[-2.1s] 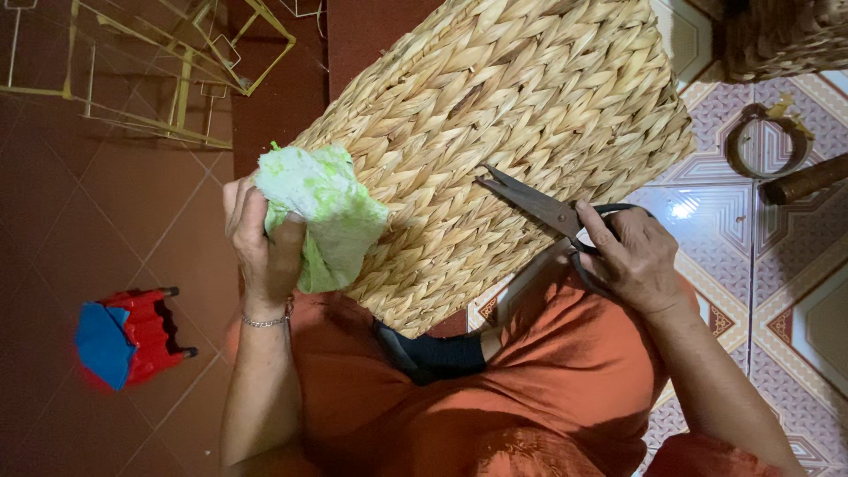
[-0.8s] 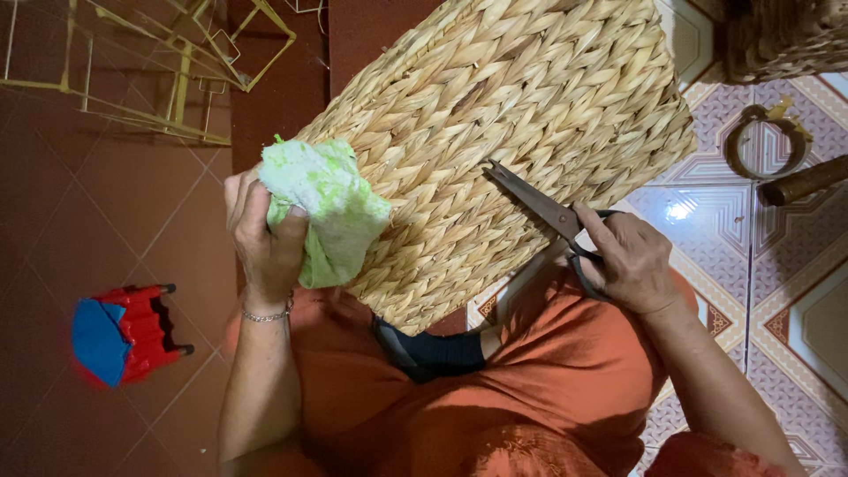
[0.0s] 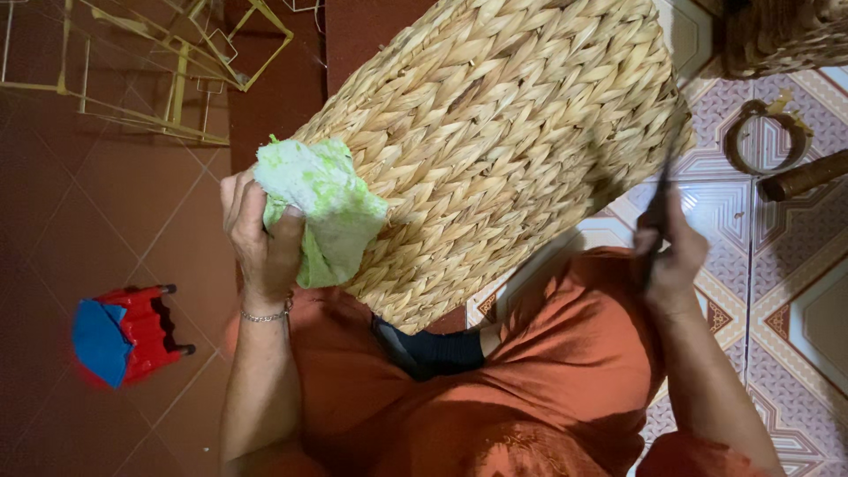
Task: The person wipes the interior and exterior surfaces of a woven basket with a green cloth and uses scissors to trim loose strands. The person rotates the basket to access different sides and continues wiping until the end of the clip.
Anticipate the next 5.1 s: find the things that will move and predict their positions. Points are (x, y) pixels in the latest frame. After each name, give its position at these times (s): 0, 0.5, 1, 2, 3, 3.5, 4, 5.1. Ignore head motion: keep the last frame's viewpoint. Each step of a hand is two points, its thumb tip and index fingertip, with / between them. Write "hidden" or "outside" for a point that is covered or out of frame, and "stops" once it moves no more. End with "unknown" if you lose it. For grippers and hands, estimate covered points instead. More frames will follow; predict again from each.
woven rectangular basket: (485, 142) (480, 144) (489, 136) (478, 125) (476, 124) (481, 127) (484, 130) (457, 140)
green cloth: (321, 207) (310, 195) (320, 202) (334, 212) (330, 204) (331, 206) (333, 199) (667, 27)
black-handled scissors: (660, 199) (676, 200) (627, 185) (559, 148) (749, 158) (705, 246) (714, 237) (643, 289)
left hand: (303, 200)/(287, 172) (289, 193)/(276, 172) (302, 198)/(287, 170) (314, 209)/(297, 179) (301, 192)/(289, 165) (306, 196)/(293, 167) (310, 192)/(292, 162) (312, 186)/(305, 159)
right hand: (651, 214)/(670, 174) (648, 240)/(698, 193) (617, 222)/(645, 174) (562, 190)/(586, 146) (709, 193)/(764, 170) (698, 274)/(720, 257) (706, 223)/(719, 219) (639, 83)/(672, 29)

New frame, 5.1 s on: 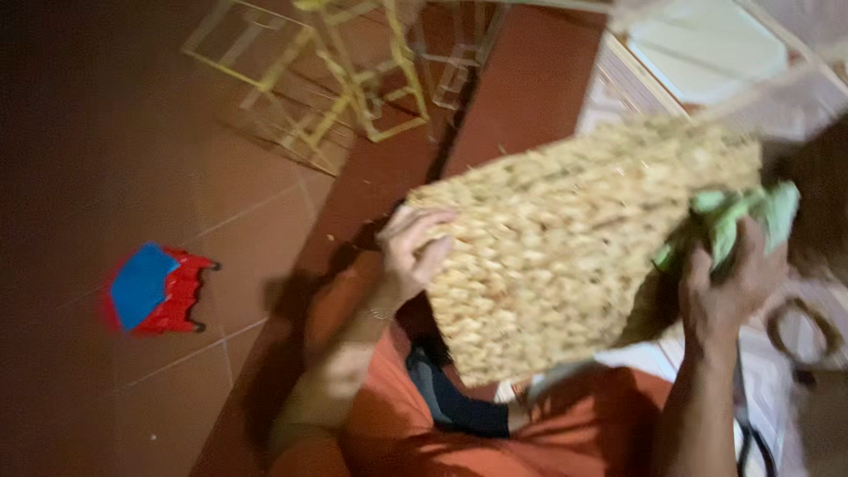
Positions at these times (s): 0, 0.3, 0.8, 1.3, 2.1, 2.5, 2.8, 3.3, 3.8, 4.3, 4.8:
woven rectangular basket: (576, 245) (578, 254) (594, 258) (592, 262) (563, 236) (545, 248) (533, 258) (537, 254) (535, 251) (527, 240) (529, 236)
green cloth: (735, 223) (735, 220) (466, 314) (717, 272) (468, 329) (697, 270) (704, 272) (462, 364) (667, 270) (652, 284) (455, 372)
left hand: (444, 237)/(448, 216) (455, 229)/(450, 209) (461, 221)/(455, 198) (462, 221)/(456, 198) (431, 206)/(428, 191) (421, 208)/(418, 189) (421, 207)/(416, 189) (419, 202)/(417, 185) (412, 196)/(412, 184) (407, 201)/(406, 196) (421, 213)/(403, 189)
right hand: (704, 253)/(740, 225) (716, 261)/(727, 232) (486, 341)/(469, 324) (676, 287)/(732, 260) (498, 348)/(485, 323) (673, 289)/(717, 272) (669, 288)/(697, 278) (490, 382)/(477, 358) (655, 296)/(695, 279) (627, 314)/(654, 291) (475, 397)/(460, 364)

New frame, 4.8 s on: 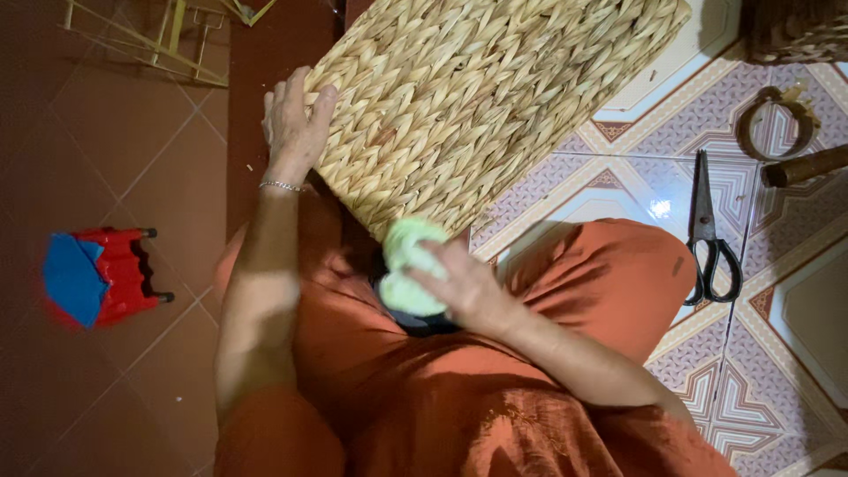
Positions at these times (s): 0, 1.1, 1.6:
woven rectangular basket: (470, 90) (474, 93) (453, 89)
green cloth: (413, 265) (421, 247) (668, 12)
left hand: (331, 92)/(303, 67) (384, 197)/(326, 165) (380, 201)/(328, 170)
right hand: (442, 283)/(414, 256) (451, 260)/(426, 242) (636, 39)/outside

